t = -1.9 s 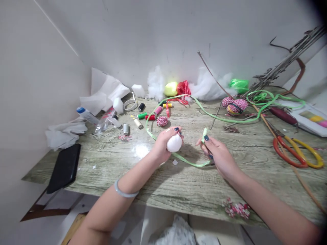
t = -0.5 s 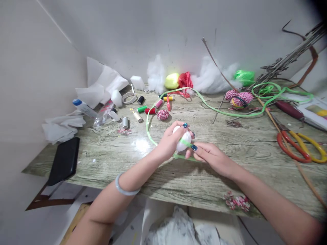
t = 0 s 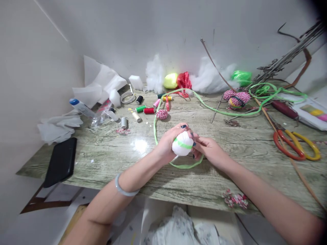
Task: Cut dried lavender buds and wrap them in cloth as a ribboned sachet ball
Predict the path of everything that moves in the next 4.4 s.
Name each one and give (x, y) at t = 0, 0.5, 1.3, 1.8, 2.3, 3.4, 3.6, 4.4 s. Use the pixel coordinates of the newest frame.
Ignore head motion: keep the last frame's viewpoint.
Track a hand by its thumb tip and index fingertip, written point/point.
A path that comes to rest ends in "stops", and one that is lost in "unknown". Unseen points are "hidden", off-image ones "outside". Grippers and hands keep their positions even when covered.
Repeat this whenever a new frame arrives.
white cloth sachet ball: (182, 144) (196, 154) (196, 148) (195, 148) (189, 147) stops
long light green ribbon: (187, 147) (162, 149) (168, 145) (206, 138) (200, 139) (189, 141) (194, 141) (196, 135)
left hand: (190, 129)/(188, 132) (205, 157)/(209, 153) (205, 152)/(211, 132) (204, 151)/(204, 126) (197, 139)/(196, 136) unknown
right hand: (191, 142)/(191, 151) (195, 149)/(193, 150) (198, 141)/(197, 131) (200, 139)/(200, 130) (206, 139)/(206, 136) (194, 157)/(187, 159) (189, 159)/(185, 164) (190, 149)/(196, 150)

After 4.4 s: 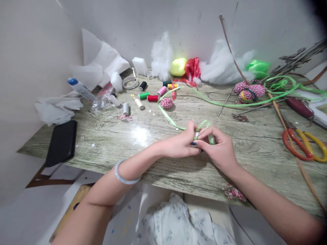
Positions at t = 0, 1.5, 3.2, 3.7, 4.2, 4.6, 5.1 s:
white cloth sachet ball: (196, 137) (189, 128) (191, 132) stops
long light green ribbon: (203, 127) (206, 133) (209, 135) (209, 134) (210, 134) (199, 129) (202, 127)
left hand: (201, 150)/(198, 138) (193, 122)/(192, 113) (194, 128)/(193, 120) (193, 129)/(193, 120) (196, 133)/(197, 121) (198, 135)/(198, 117) (196, 125)/(195, 117)

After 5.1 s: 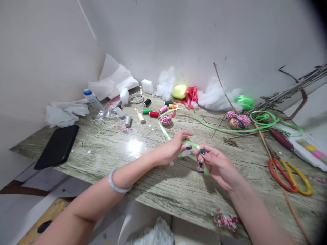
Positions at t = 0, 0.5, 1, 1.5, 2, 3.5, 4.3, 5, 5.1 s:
white cloth sachet ball: (186, 149) (185, 145) (184, 148) (183, 147) (183, 143) (192, 146) (187, 151) (186, 145) (186, 144)
long light green ribbon: (196, 147) (182, 152) (182, 153) (181, 153) (184, 153) (197, 160) (190, 155) stops
left hand: (190, 145)/(191, 137) (185, 134)/(188, 139) (186, 140)/(188, 138) (181, 140)/(184, 134) (180, 140)/(185, 136) (189, 151)/(197, 139) (187, 157)/(188, 150) (192, 159)/(191, 146) (190, 154)/(192, 147)
right hand: (200, 153)/(195, 155) (184, 161)/(179, 163) (185, 160)/(182, 163) (183, 156)/(186, 148) (184, 156)/(181, 162) (189, 148)/(189, 153) (186, 161)/(186, 160) (190, 159)/(189, 165) (189, 159)/(188, 166)

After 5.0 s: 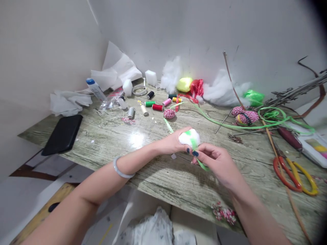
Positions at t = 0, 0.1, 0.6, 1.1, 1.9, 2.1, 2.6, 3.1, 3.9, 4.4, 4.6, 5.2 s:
white cloth sachet ball: (190, 138) (190, 138) (188, 135) (189, 138) (190, 143) (192, 152) (189, 153) (189, 153) (184, 134) (184, 135) (185, 136) (188, 136)
long light green ribbon: (195, 148) (193, 149) (188, 147) (186, 152) (195, 159) (198, 152) (194, 153) (196, 153) (189, 158) (183, 148) (185, 147) (188, 152)
left hand: (195, 152)/(194, 140) (193, 147)/(195, 140) (188, 126)/(199, 136) (185, 122)/(192, 139) (189, 129)/(204, 140) (197, 172)/(211, 147) (196, 172)/(201, 161) (195, 181)/(200, 158) (198, 134)/(190, 131) (189, 128)/(190, 133) (189, 127)/(191, 133) (194, 130)/(190, 131)
right hand: (193, 152)/(192, 158) (192, 153)/(191, 159) (186, 152)/(184, 153) (185, 150)/(182, 152) (191, 154)/(187, 156) (184, 160)/(185, 158) (186, 162)/(183, 157) (186, 164)/(182, 159) (187, 152)/(182, 158) (181, 155)/(175, 159) (184, 153)/(178, 154) (190, 147)/(184, 146)

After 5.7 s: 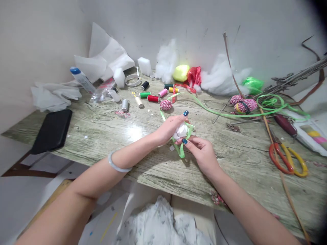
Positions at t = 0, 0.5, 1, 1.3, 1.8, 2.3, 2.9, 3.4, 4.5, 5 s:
white cloth sachet ball: (183, 131) (180, 130) (181, 134) (187, 147) (176, 128) (188, 149) (196, 149) (191, 143) (182, 132) (159, 102)
long light green ribbon: (182, 146) (181, 138) (182, 137) (188, 148) (177, 135) (188, 153) (197, 145) (197, 136) (201, 127) (218, 99)
pink and white cord-wrapped ball: (166, 105) (166, 105) (166, 105) (166, 105) (166, 105) (166, 105) (166, 105) (166, 105) (170, 110) (208, 119)
left hand: (189, 115)/(193, 127) (184, 113)/(183, 122) (189, 118)/(186, 125) (202, 129)/(193, 143) (180, 113)/(176, 120) (204, 141)/(204, 140) (203, 162)/(209, 123) (194, 150)/(208, 122) (181, 137)/(189, 125) (160, 106)/(161, 95)
right hand: (183, 141)/(178, 144) (181, 146)/(173, 149) (181, 146)/(177, 152) (188, 151)/(186, 155) (179, 148)/(178, 155) (194, 145)/(190, 144) (202, 139)/(198, 139) (205, 134)/(203, 132) (216, 131)/(217, 134) (272, 105)/(275, 105)

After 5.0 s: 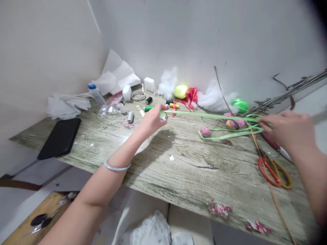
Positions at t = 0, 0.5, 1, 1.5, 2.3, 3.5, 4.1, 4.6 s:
white cloth sachet ball: (162, 116) (160, 113) (180, 136) (186, 143) (186, 146) (185, 150) (193, 154) (189, 150)
long light green ribbon: (212, 116) (236, 113) (212, 128) (223, 134) (218, 141) (215, 144) (219, 145) (228, 147)
pink and white cord-wrapped ball: (205, 132) (252, 136) (257, 147) stops
left hand: (164, 119)/(165, 110) (163, 116)/(160, 107) (181, 137)/(183, 128) (184, 140)/(188, 138) (194, 157)/(194, 146) (195, 137)/(193, 138) (196, 158)/(206, 151) (193, 158)/(202, 133)
right hand: (257, 123)/(259, 123) (318, 114)/outside (216, 141)/(216, 126) (191, 141)/(190, 150) (195, 156)/(193, 159) (187, 161)/(186, 164) (192, 147)/(191, 149) (200, 145)/(199, 147)

